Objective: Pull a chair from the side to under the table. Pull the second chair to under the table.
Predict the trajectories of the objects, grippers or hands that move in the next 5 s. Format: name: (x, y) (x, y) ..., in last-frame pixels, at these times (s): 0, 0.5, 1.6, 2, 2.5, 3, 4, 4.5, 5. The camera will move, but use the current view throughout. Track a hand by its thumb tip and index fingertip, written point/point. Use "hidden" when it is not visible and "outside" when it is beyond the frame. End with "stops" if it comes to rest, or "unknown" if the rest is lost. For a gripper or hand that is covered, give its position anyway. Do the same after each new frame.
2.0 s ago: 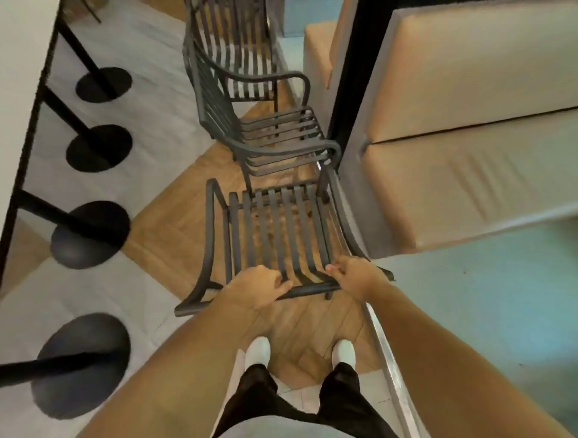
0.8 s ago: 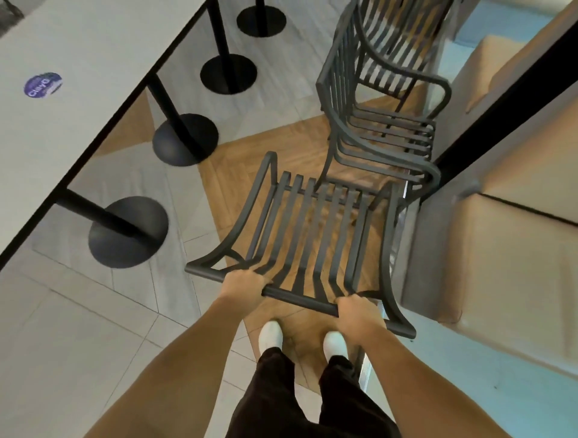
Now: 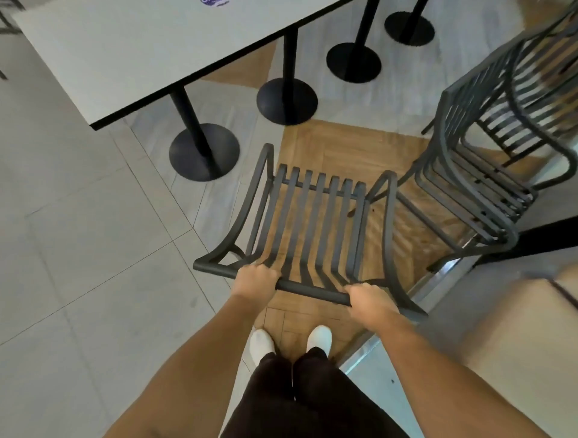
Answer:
dark gray slatted armchair: (310, 233) (282, 231) (257, 222) (243, 205) (226, 186) (223, 183) (222, 125) stops
left hand: (269, 274)/(277, 266) (257, 295)/(263, 287) (265, 276)/(268, 273) (233, 233)/(239, 230) (210, 195)/(215, 193) (228, 186)/(216, 184) (386, 99)/(379, 97) (477, 70)/(472, 75) (499, 51)/(497, 60)
right hand: (352, 303)/(347, 296) (348, 286)/(335, 279) (336, 237)/(327, 237) (306, 199)/(300, 199) (277, 160)/(271, 161) (265, 162)/(267, 156) (450, 92)/(445, 107) (503, 90)/(495, 111) (507, 87)/(499, 110)

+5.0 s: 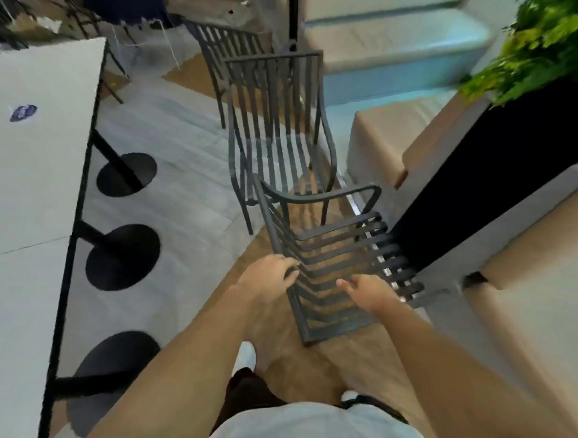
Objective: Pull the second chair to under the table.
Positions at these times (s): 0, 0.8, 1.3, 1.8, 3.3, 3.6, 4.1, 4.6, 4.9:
dark gray slatted armchair: (330, 262) (316, 233) (316, 223) (314, 220) (314, 280) (316, 294) (324, 291) (341, 332) (345, 367)
left hand: (295, 271)/(296, 265) (269, 240)/(285, 228) (268, 217)/(280, 222) (267, 216)/(274, 223) (265, 338)/(275, 333) (289, 364)/(294, 355) (318, 370)/(317, 360) (373, 409)/(366, 397) (393, 433)/(384, 418)
right hand: (338, 280)/(347, 286) (293, 262)/(297, 282) (279, 275)/(286, 279) (287, 281)/(289, 282) (362, 344)/(357, 344) (386, 339)/(381, 343) (392, 311)/(386, 314) (410, 307)/(398, 314) (398, 311)/(391, 321)

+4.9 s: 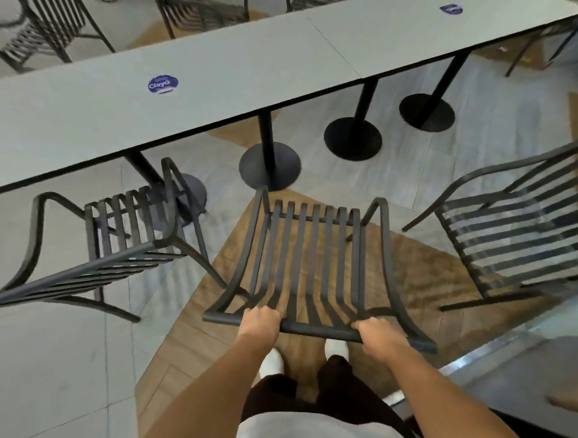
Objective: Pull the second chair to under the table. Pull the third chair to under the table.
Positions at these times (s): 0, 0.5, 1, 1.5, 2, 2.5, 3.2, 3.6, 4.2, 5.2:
dark gray slatted armchair: (312, 266) (289, 255) (281, 226) (274, 202) (283, 195) (287, 183) (287, 173) (283, 159) stops
left hand: (269, 319)/(277, 317) (276, 312)/(288, 293) (273, 256)/(283, 242) (262, 213)/(272, 205) (274, 198)/(282, 191) (294, 184)/(295, 177) (342, 147)/(336, 152) (428, 159)/(420, 162) (530, 174)/(518, 180) (558, 100)/(549, 106)
right hand: (369, 334)/(357, 330) (366, 285)/(355, 286) (351, 230)/(338, 233) (337, 194)/(324, 198) (345, 178)/(331, 182) (354, 160)/(344, 165) (381, 140)/(382, 147) (480, 180)/(477, 191) outside/(571, 222) outside

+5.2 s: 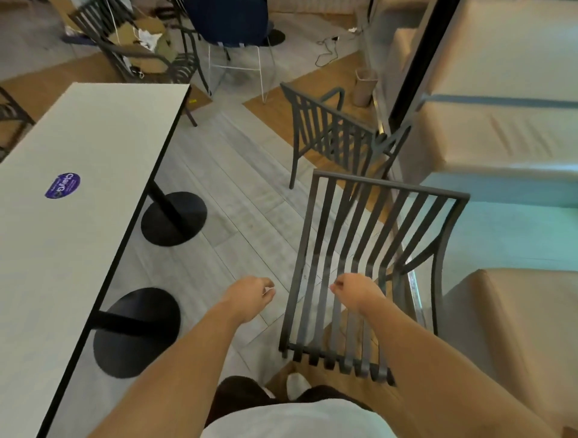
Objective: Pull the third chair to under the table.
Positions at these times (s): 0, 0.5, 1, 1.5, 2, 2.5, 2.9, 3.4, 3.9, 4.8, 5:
dark gray slatted armchair: (357, 284) (357, 284) (357, 284) (357, 284) (357, 284) (355, 282) (358, 284) (348, 290) (345, 295) (298, 314) (294, 314)
left hand: (273, 286)/(271, 281) (255, 225)/(257, 225) (258, 175)/(262, 177) (320, 147)/(322, 153) (354, 139)/(358, 147) (382, 151)/(387, 161) (400, 174)/(410, 188) (408, 194)/(406, 204) (401, 203)/(394, 211) (373, 240)/(362, 245) (371, 249)/(363, 251)
right hand: (331, 282)/(335, 288) (303, 236)/(308, 243) (301, 198)/(304, 207) (354, 159)/(355, 179) (364, 158)/(363, 180) (364, 166)/(362, 187) (370, 169)/(363, 190) (367, 182)/(369, 192) (353, 189)/(355, 195) (329, 209)/(329, 215) (331, 215)/(330, 226)

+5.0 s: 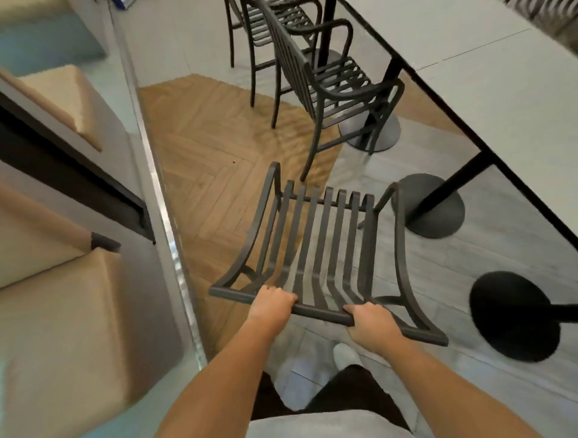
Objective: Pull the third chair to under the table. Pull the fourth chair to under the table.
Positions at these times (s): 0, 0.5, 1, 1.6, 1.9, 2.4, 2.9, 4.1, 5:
dark gray slatted armchair: (321, 253) (320, 247) (318, 242) (330, 224) (349, 216) (381, 199) (400, 196) (408, 188) (435, 204)
left hand: (282, 303)/(290, 300) (266, 271)/(275, 271) (247, 240)/(262, 243) (263, 199)/(274, 206) (289, 178)/(300, 185) (340, 156)/(351, 165) (363, 155)/(371, 165) (395, 178)/(397, 185) (408, 371)/(415, 375)
right hand: (350, 322)/(342, 313) (320, 310)/(319, 304) (287, 291)/(288, 285) (286, 247)/(289, 245) (309, 221)/(311, 221) (359, 198)/(360, 197) (389, 195)/(387, 196) (390, 207)/(391, 220) (357, 426)/(348, 430)

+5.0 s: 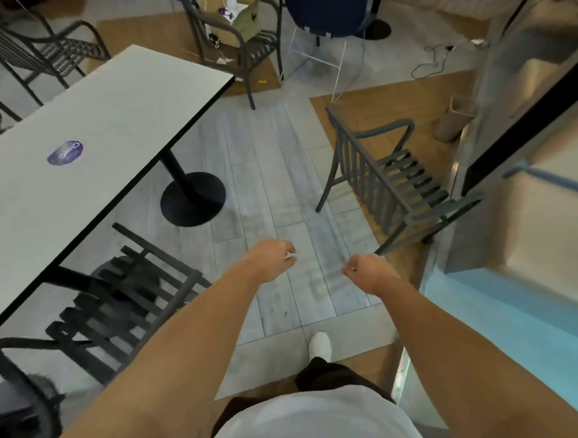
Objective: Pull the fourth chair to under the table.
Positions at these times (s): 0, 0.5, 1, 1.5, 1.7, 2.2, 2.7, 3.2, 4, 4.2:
dark gray slatted armchair: (393, 185) (393, 185) (391, 182) (389, 187) (388, 189) (379, 188) (349, 193) (327, 202) (315, 230) (311, 237)
left hand: (296, 254)/(293, 248) (341, 200)/(341, 198) (358, 139)/(363, 137) (354, 148)/(362, 144) (350, 143)/(355, 148) (343, 145)/(350, 153) (324, 180)/(327, 184) (323, 209)/(327, 211) (355, 259)/(353, 256) (366, 267)/(362, 261)
right hand: (347, 265)/(352, 267) (395, 211)/(397, 217) (384, 175)/(391, 179) (373, 174)/(374, 178) (374, 179)/(373, 182) (372, 184)/(371, 186) (373, 204)/(372, 207) (384, 217)/(373, 214) (407, 230)/(394, 233) (411, 227)/(398, 233)

